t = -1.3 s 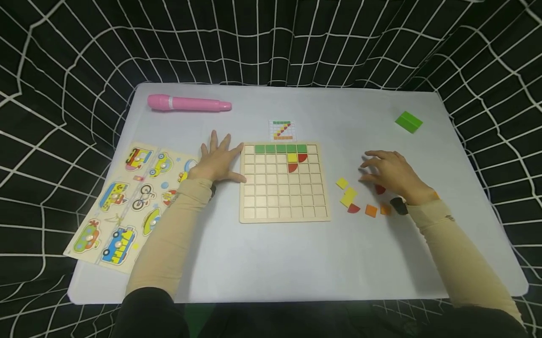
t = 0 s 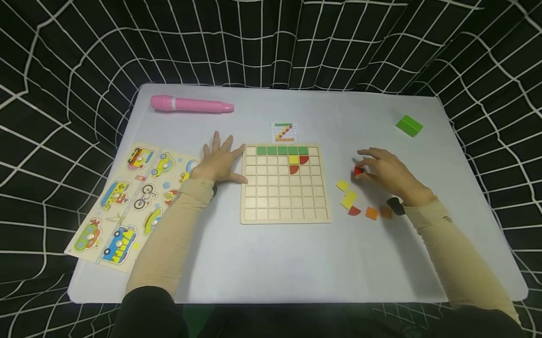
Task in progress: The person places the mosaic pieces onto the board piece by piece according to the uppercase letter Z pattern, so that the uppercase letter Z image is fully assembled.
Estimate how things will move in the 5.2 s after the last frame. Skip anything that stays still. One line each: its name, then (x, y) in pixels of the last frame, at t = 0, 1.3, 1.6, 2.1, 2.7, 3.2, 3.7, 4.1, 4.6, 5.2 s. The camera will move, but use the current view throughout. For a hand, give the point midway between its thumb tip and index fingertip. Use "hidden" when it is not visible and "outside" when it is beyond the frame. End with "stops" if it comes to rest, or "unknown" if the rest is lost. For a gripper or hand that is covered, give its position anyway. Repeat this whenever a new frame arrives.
red quarter-circle mosaic piece: (358, 172) (280, 168) stops
yellow square mosaic piece: (343, 185) (343, 185) (343, 185) (343, 185) (343, 185) (343, 185) (342, 184) (341, 183) (326, 175) (281, 175)
right hand: (364, 175) (286, 172) (286, 171) (305, 169) (347, 180) (360, 190) (349, 188) (348, 187) (332, 177) (288, 176)

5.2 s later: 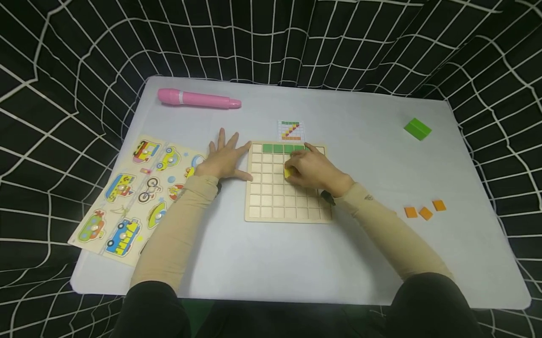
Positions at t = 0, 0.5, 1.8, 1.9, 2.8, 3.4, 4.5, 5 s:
right hand: (294, 175) (295, 174) (295, 171) (296, 172) (289, 179) (292, 180) (345, 174) (367, 191)

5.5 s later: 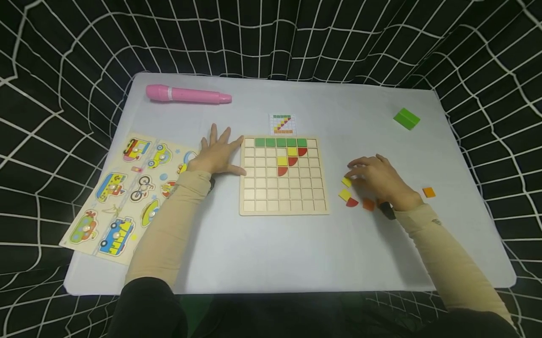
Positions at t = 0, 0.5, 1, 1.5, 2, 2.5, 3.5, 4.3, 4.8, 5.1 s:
yellow square mosaic piece: (346, 182) (345, 178) (308, 167) (277, 170) (271, 172) stops
red quarter-circle mosaic piece: (351, 203) (351, 203) (351, 203) (351, 203) (351, 203) (351, 203) (351, 203) (352, 204) (340, 182) (304, 174)
right hand: (357, 182) (352, 181) (315, 168) (284, 172) (276, 175) (286, 172) (347, 190) (358, 209) (344, 186) (308, 178)

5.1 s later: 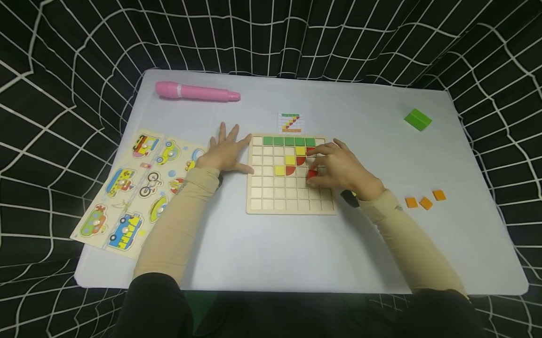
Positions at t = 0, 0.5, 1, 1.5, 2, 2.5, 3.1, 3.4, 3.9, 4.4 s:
red quarter-circle mosaic piece: (313, 174) (282, 176) (279, 180) stops
yellow square mosaic piece: hidden hidden hidden hidden hidden (352, 194) (348, 180) (323, 171) (275, 176) (266, 180)
right hand: (316, 178) (287, 183) (284, 183) (301, 176) (333, 180) (359, 197) (356, 183) (330, 173) (284, 181) (274, 185)

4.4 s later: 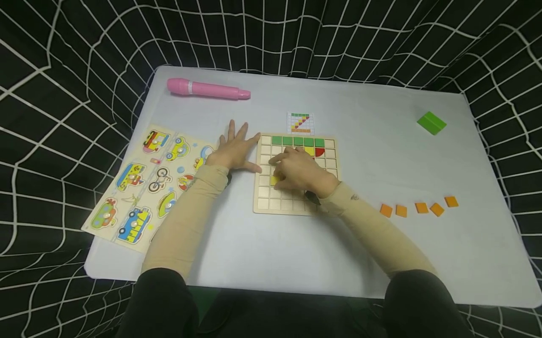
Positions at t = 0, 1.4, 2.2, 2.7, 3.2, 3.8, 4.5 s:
orange square mosaic piece: (386, 210) (386, 210) (388, 209) (380, 196) (331, 177) (290, 183) (276, 191)
right hand: (282, 185) (361, 177) (392, 212) (385, 199) (337, 180) (297, 188) (282, 195)

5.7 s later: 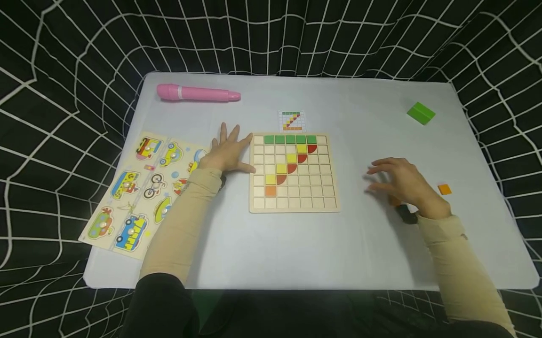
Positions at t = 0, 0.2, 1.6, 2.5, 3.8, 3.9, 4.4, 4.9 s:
orange square mosaic piece: (395, 201) hidden (297, 188) (283, 190) stops
orange square mosaic piece: (414, 197) (414, 197) (414, 197) (414, 197) (417, 198) (416, 199) (393, 185) (307, 186)
right hand: (374, 182) (391, 193) (303, 190) (289, 193) (422, 197) (423, 199) (400, 188) (317, 187)

